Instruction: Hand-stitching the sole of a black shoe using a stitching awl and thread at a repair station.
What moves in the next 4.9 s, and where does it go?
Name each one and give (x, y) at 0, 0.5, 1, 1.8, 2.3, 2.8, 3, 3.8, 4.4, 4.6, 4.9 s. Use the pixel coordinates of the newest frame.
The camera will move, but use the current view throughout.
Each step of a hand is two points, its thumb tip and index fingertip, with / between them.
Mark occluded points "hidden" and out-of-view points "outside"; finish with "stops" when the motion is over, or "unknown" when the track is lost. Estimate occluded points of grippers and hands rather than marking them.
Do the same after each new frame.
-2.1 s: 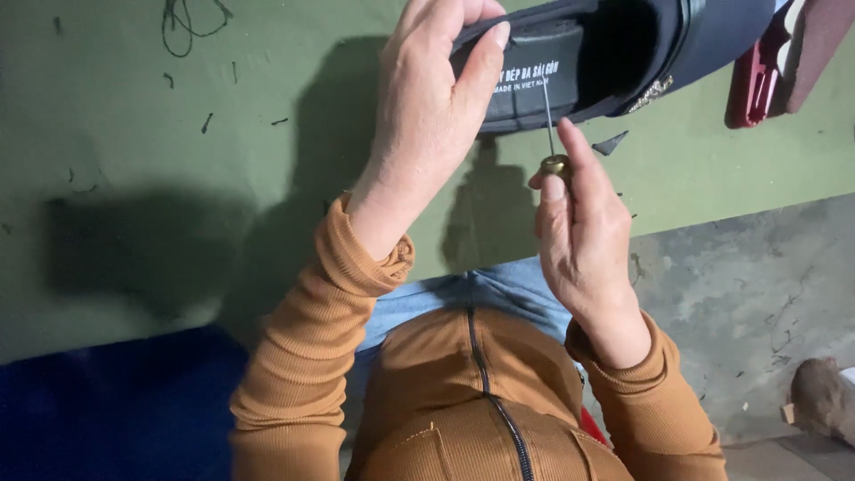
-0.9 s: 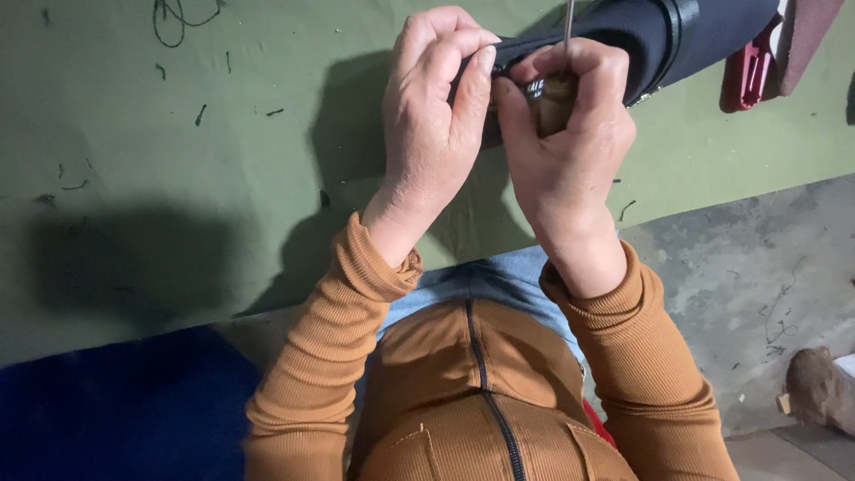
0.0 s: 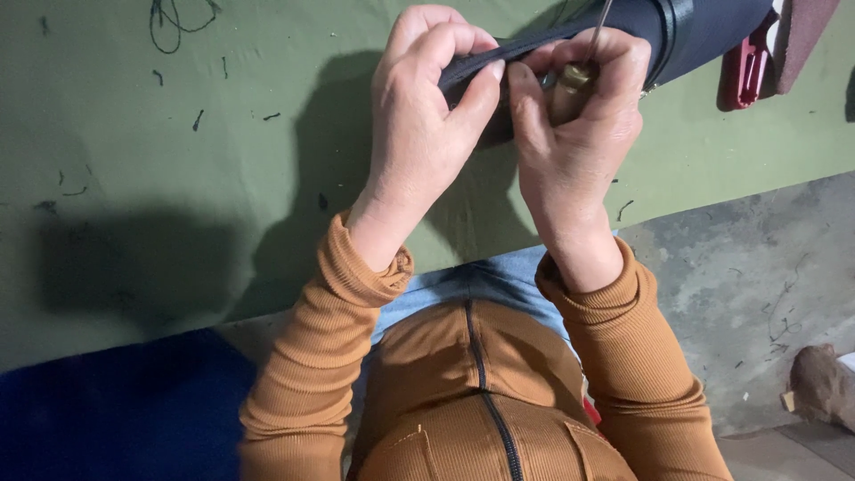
black shoe with metal buckle: (608, 48) (602, 61) (602, 65) (601, 62) (604, 56) (598, 64) (605, 60) (603, 65) (603, 61) stops
wooden-handled stitching awl: (576, 77) (561, 160) (544, 154) (526, 83) (544, 140) (528, 169) stops
long black thread: hidden hidden hidden hidden (528, 17) (528, 17) (528, 17) outside outside outside outside
left hand: (488, 63)/(487, 52) (488, 58)/(488, 54) (489, 60)/(490, 54) (489, 66)/(489, 57) (484, 89)/(491, 86) (488, 132)/(487, 126) (469, 128)/(462, 109) (470, 54)/(472, 74) (468, 81)/(471, 92) (469, 73)/(464, 87) (466, 62)/(475, 74)
right hand: (526, 67)/(568, 65) (554, 170)/(559, 106) (535, 161)/(533, 97) (550, 146)/(535, 84) (536, 158)/(535, 107) (525, 178)/(519, 138) (519, 176)/(511, 146) (524, 174)/(518, 157) (527, 175)/(521, 155) (526, 176)/(519, 156) (524, 173)/(516, 147)

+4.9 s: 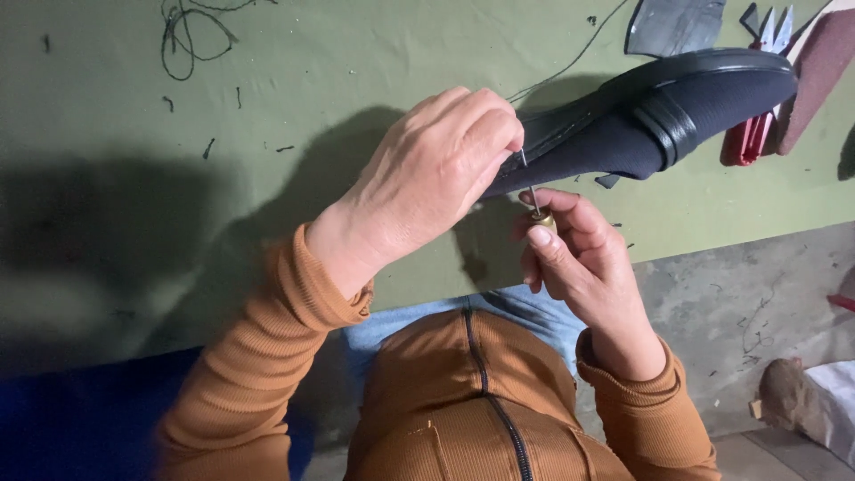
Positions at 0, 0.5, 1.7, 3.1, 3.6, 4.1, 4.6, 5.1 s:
black shoe with metal buckle: (621, 124) (630, 110) (573, 122) outside stops
wooden-handled stitching awl: (541, 219) (539, 205) (670, 314) (581, 83) (589, 97) (604, 104) (611, 106) (602, 100)
long black thread: (577, 57) outside stops
left hand: (491, 130)/(501, 149) (512, 181)/(508, 129) (414, 151)/(420, 143) (108, 154)/(10, 141) outside outside outside unknown
right hand: (537, 231)/(529, 201) (546, 215)/(525, 170) (668, 354)/(667, 280) (615, 107)/(626, 74) (607, 133)/(641, 79) (627, 155)/(673, 102) (635, 167)/(675, 118) (606, 229)/(636, 186)

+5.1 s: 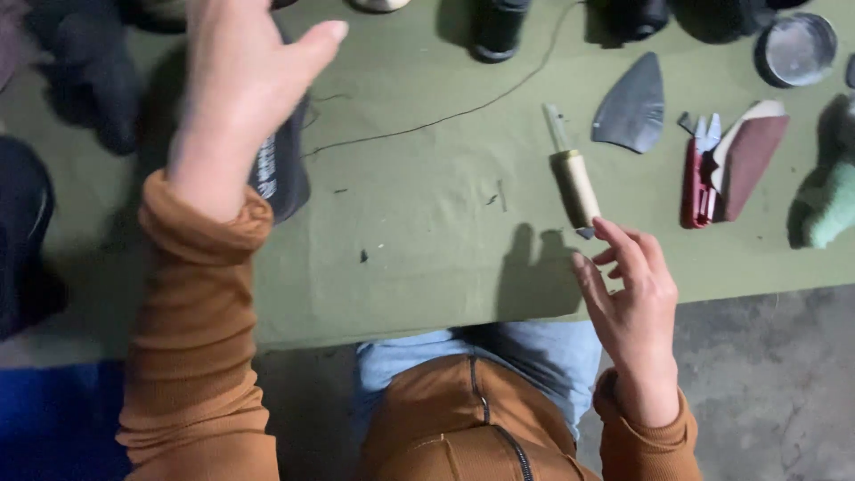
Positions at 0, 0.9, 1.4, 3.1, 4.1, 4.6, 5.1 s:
black shoe with metal buckle: (283, 167) (221, 124) (202, 151) hidden (205, 131) stops
wooden-handled stitching awl: (573, 174) (573, 174) (573, 174) (573, 174) (572, 156) (572, 115) (603, 49)
pointed black rubber sole piece: (632, 108) (632, 108) (632, 108) (632, 108) (639, 81) (646, 82) (655, 89)
right hand: (578, 256)/(595, 222) (563, 307)/(570, 274) (543, 297)/(547, 265) (741, 180)/(805, 139) (619, 141)/(635, 99) (651, 135)/(653, 108) (656, 180)/(660, 142)

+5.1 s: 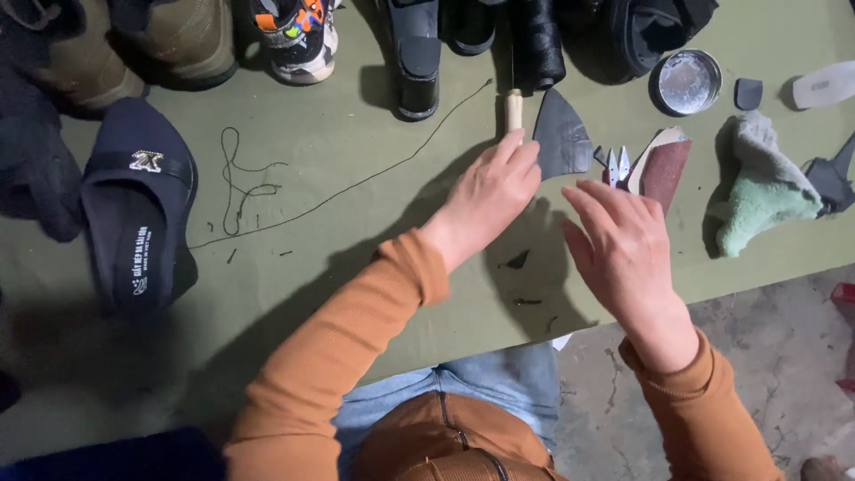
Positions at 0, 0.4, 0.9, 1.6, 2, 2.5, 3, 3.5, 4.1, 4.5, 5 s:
wooden-handled stitching awl: (513, 104) (516, 121) stops
long black thread: (358, 184) (414, 154) (331, 164) (213, 236) stops
pointed black rubber sole piece: (562, 136) (562, 136) (562, 136) (554, 120) (564, 138) stops
left hand: (520, 165)/(521, 176) (410, 167)/(401, 158) (284, 181)/(280, 182) (411, 227)/(410, 197) (515, 259)/(518, 256) (437, 240)/(439, 238) (446, 195)/(460, 192) (479, 163)/(491, 169) (541, 287)/(546, 298) (637, 104)/(648, 114) (544, 212)/(557, 201)
right hand: (571, 223)/(567, 191) (566, 256)/(564, 225) (569, 294)/(567, 269) (539, 172)/(563, 130) (606, 237)/(626, 195) (569, 301)/(581, 262) (538, 337)/(544, 301) (564, 333)/(574, 299) (604, 318)/(620, 281) (659, 295)/(676, 270) (680, 230)/(661, 184)

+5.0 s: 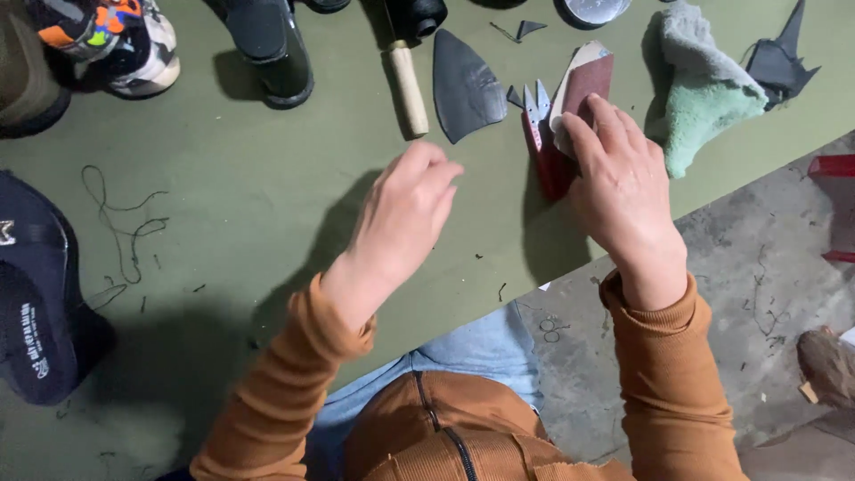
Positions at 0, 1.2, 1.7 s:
folded reddish sandpaper: (584, 88) (590, 82) outside
left hand: (447, 186)/(457, 171) (456, 404)/(469, 388) (423, 356)/(433, 358)
right hand: (603, 170)/(572, 122) (616, 147)/(591, 102) (687, 18)/outside

